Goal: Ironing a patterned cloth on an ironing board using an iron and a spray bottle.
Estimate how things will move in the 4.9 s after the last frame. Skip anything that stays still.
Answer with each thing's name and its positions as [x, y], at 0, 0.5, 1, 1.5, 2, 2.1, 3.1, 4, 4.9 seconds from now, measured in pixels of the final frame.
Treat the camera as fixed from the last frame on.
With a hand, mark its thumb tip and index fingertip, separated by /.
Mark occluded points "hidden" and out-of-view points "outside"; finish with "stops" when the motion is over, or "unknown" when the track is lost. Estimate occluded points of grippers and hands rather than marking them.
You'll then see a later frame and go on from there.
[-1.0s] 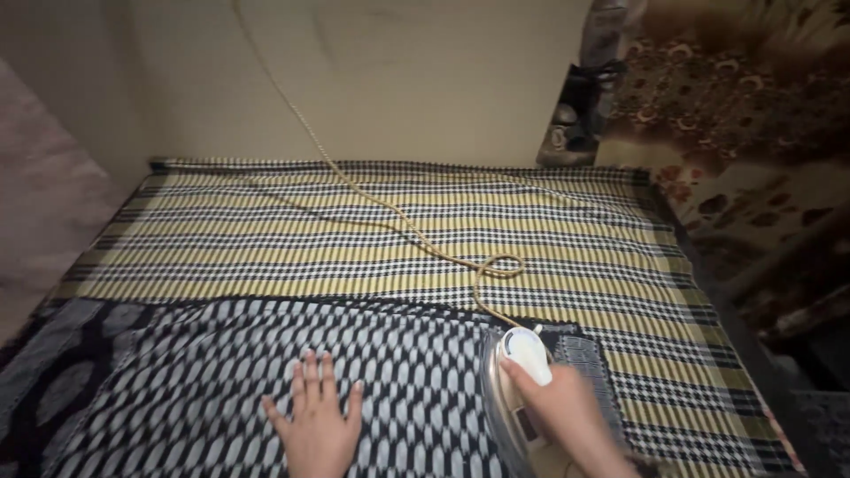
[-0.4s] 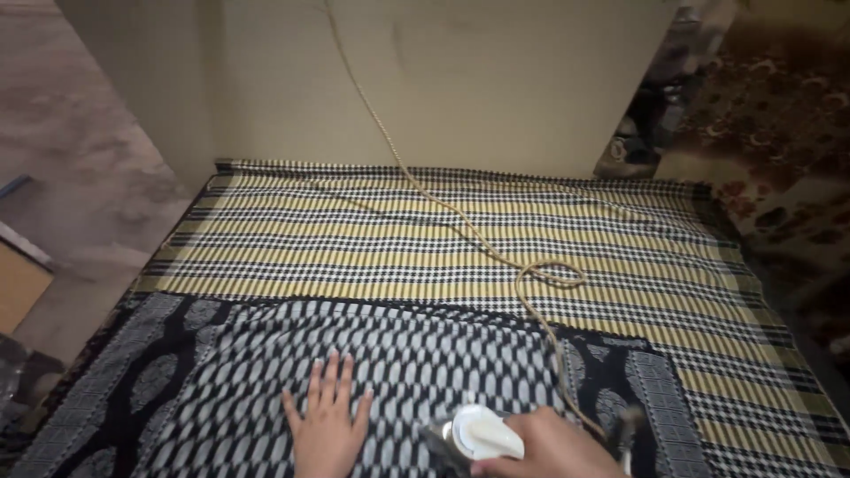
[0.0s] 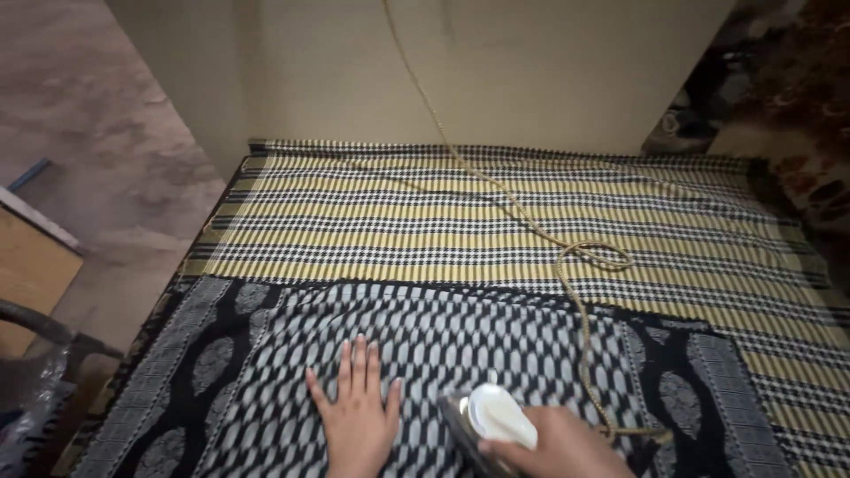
white and grey corded iron: [502, 436] [496, 468] [449, 461] [401, 471] [350, 475] outside [472, 443] [450, 423] [457, 340]
left hand: [396, 383]/[373, 346] [346, 414]/[311, 372] [312, 400]/[295, 364] [282, 402]/[256, 367] [255, 414]/[235, 375] [250, 412]/[236, 373] [333, 375]/[317, 336] [405, 306]/[404, 286] [377, 303]/[358, 297]
right hand: [491, 445]/[515, 436] outside/[500, 477] [414, 469]/[446, 451] outside/[397, 455] outside/[352, 468] outside [451, 458]/[480, 444] [440, 445]/[443, 416] [428, 335]/[452, 329]

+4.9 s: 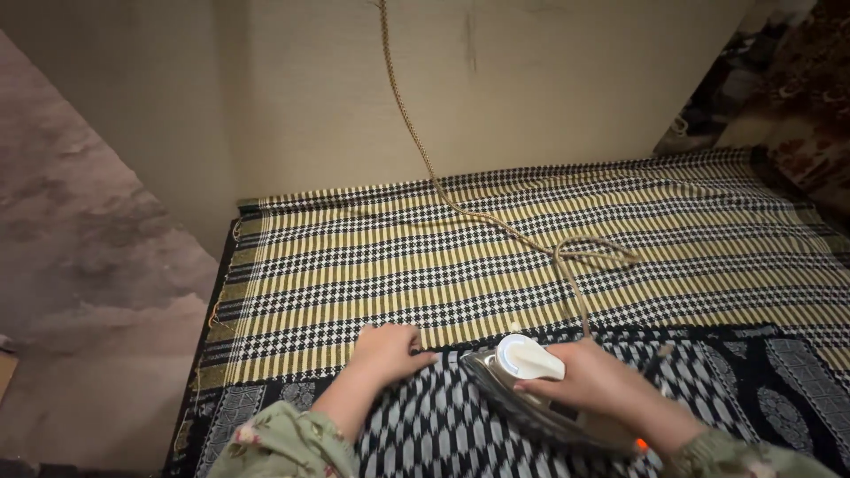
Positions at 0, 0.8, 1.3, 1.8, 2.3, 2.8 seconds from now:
white and grey corded iron: [547, 388] [514, 366] [475, 368] [440, 364] [416, 368] [417, 395]
left hand: [438, 357]/[414, 353] [381, 370]/[362, 368] [347, 376]/[331, 368] [320, 373]/[309, 367] [297, 382]/[281, 372] [303, 455]/[297, 430]
right hand: [519, 390]/[533, 374] [482, 378]/[498, 363] [446, 384]/[460, 361] [415, 377]/[429, 356] [384, 384]/[412, 365] [382, 389]/[408, 386]

